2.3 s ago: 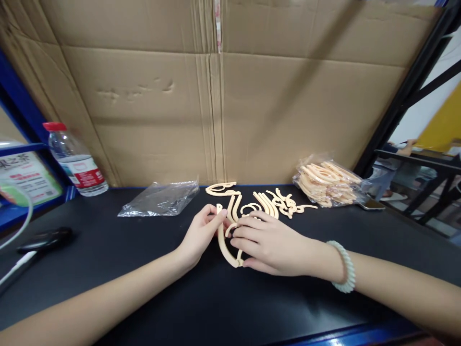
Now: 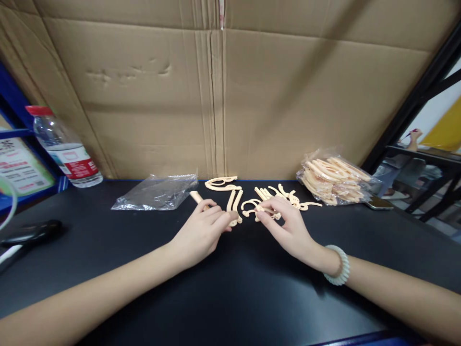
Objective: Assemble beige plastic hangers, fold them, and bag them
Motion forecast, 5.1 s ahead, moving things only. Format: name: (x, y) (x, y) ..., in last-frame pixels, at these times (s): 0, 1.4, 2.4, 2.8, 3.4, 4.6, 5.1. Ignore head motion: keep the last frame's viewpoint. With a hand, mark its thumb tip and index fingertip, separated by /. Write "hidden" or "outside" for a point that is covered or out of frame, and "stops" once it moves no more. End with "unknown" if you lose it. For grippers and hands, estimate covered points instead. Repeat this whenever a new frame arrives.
beige curved hanger arm: (203, 204) (227, 203) (226, 204) (227, 202) (240, 206) stops
beige hanger hook: (269, 211) (253, 212) (249, 207) stops
beige folding hanger body: (219, 183) (219, 183) (219, 183) (219, 183) (224, 183) (267, 209) (251, 224)
left hand: (224, 223)/(235, 225) (230, 230)/(243, 224) (229, 230)/(242, 223) (228, 228)/(241, 217) (220, 199)/(225, 185) (251, 220)/(251, 218) (244, 226)/(247, 213)
right hand: (258, 212)/(259, 220) (256, 219)/(251, 217) (251, 239)/(246, 244) (251, 238)/(246, 244) (252, 239)/(248, 245) (259, 217)/(258, 224) (253, 224)/(254, 223)

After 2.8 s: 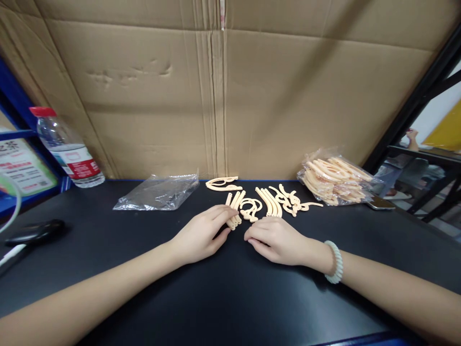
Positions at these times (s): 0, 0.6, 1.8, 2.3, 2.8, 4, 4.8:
beige curved hanger arm: (228, 202) (240, 206) stops
beige folding hanger body: (220, 183) (224, 183) (266, 209) (251, 224) (225, 207) (236, 255) (233, 265)
beige thin hanger tip: hidden hidden hidden (246, 242) (242, 246) (283, 230) (325, 293)
left hand: (228, 228)/(242, 217) (221, 199)/(226, 185) (252, 220)/(251, 219) (245, 226)/(247, 213) (223, 203)/(225, 197) (248, 229)/(252, 224) (251, 233)/(247, 250)
right hand: (251, 238)/(247, 244) (253, 240)/(249, 245) (259, 218)/(259, 224) (254, 224)/(254, 223) (249, 240)/(246, 236) (256, 223)/(252, 222) (281, 246)/(282, 260)

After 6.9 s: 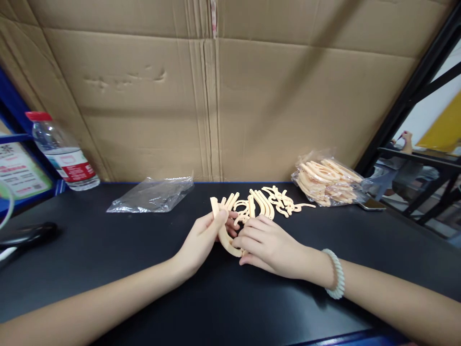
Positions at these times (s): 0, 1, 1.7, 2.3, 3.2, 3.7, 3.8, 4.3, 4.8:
beige folding hanger body: (225, 240) (220, 233) (216, 230) (216, 231) (224, 233) (227, 226) (227, 225) (228, 225) (227, 219)
beige curved hanger arm: (251, 207) (258, 214) (271, 204) (248, 199) (257, 199) stops
beige hanger hook: hidden (238, 224) (231, 219) (232, 220) (244, 231) (251, 237) (256, 232) (244, 236) (241, 267)
left hand: (227, 207)/(237, 216) (227, 210)/(224, 226) (221, 207)/(218, 224) (222, 208)/(220, 225) (235, 216)/(236, 213) (237, 218)/(237, 217) (235, 218)/(237, 219) (235, 221)/(242, 220) (229, 221)/(236, 205)
right hand: (237, 263)/(236, 250) (249, 232)/(246, 237) (270, 210)/(259, 220) (259, 217)/(251, 216) (244, 247)/(236, 251) (247, 244)/(239, 238) (248, 238)/(237, 228) (251, 228)/(239, 214) (253, 211)/(258, 209)

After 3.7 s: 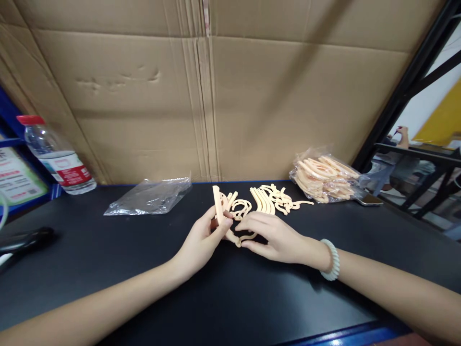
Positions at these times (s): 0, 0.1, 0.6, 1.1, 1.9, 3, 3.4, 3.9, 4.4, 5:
beige folding hanger body: (225, 226) (224, 225) (225, 225) (225, 219) (237, 233) (228, 228) (201, 253) (206, 243) (216, 241) (226, 204)
beige thin hanger tip: hidden hidden hidden (264, 227) (272, 256) (268, 199) (278, 192) hidden hidden hidden
beige hanger hook: (249, 236) (254, 231) (241, 235) (239, 266) hidden (217, 268) (212, 260) (232, 237) (237, 223) (260, 211)
left hand: (234, 218)/(234, 216) (232, 218)/(234, 219) (232, 221)/(239, 219) (227, 220)/(233, 204) (229, 235)/(232, 239) (231, 228)/(228, 239) (228, 219)/(227, 233) (219, 204)/(215, 211) (220, 204)/(214, 211) (226, 233)/(236, 201)
right hand: (245, 243)/(236, 237) (246, 238)/(235, 228) (248, 227)/(235, 213) (250, 210)/(255, 208) (240, 239)/(245, 253) (268, 202)/(259, 203) (287, 194)/(267, 194) (250, 238)/(229, 235) (241, 238)/(241, 242) (254, 227)/(243, 233)

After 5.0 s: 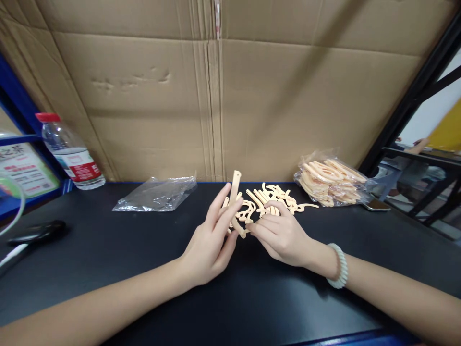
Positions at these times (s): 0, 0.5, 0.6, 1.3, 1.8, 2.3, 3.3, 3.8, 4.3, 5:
beige folding hanger body: (233, 204) (222, 208) (220, 210) (218, 219) (216, 214) (219, 214) (219, 202) (216, 196) stops
beige hanger hook: (267, 211) (268, 212) (268, 212) (268, 217) (272, 211) (268, 209) (249, 215) (242, 208) stops
left hand: (233, 232)/(244, 201) (238, 229)/(241, 229) (238, 230)/(239, 229) (230, 240)/(234, 249) (225, 231)/(234, 238) (224, 229)/(222, 228) (230, 225)/(233, 224) (226, 217)/(228, 214) (232, 229)/(233, 210) (230, 224)/(232, 205)
right hand: (260, 227)/(249, 232) (259, 227)/(255, 232) (254, 233)/(256, 235) (245, 247)/(252, 248) (258, 212)/(261, 220) (260, 209)/(256, 207) (253, 223)/(247, 224) (257, 217)/(249, 212) (263, 219)/(256, 213) (278, 198)/(269, 192)

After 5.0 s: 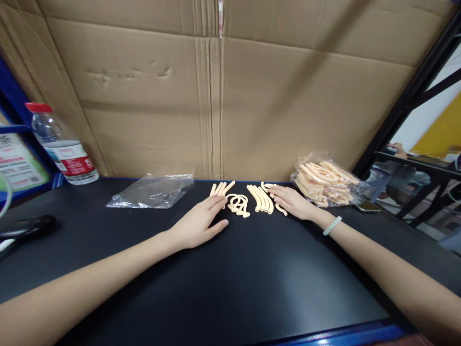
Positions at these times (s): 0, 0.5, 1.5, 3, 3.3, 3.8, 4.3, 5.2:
beige curved hanger arm: (256, 198) (256, 198) (255, 197) (264, 194) stops
left hand: (227, 222)/(230, 203) (226, 221)/(229, 206) (226, 222)/(228, 206) (223, 219)/(224, 218) (222, 218)/(224, 217) (221, 218)/(226, 216) (220, 216)/(225, 211) (217, 216)/(221, 206)
right hand: (275, 198)/(266, 192) (274, 204)/(268, 192) (261, 210)/(251, 196) (245, 233)/(236, 227) (246, 233)/(235, 227) (246, 233)/(235, 227) (246, 232)/(235, 228) (253, 217)/(243, 211)

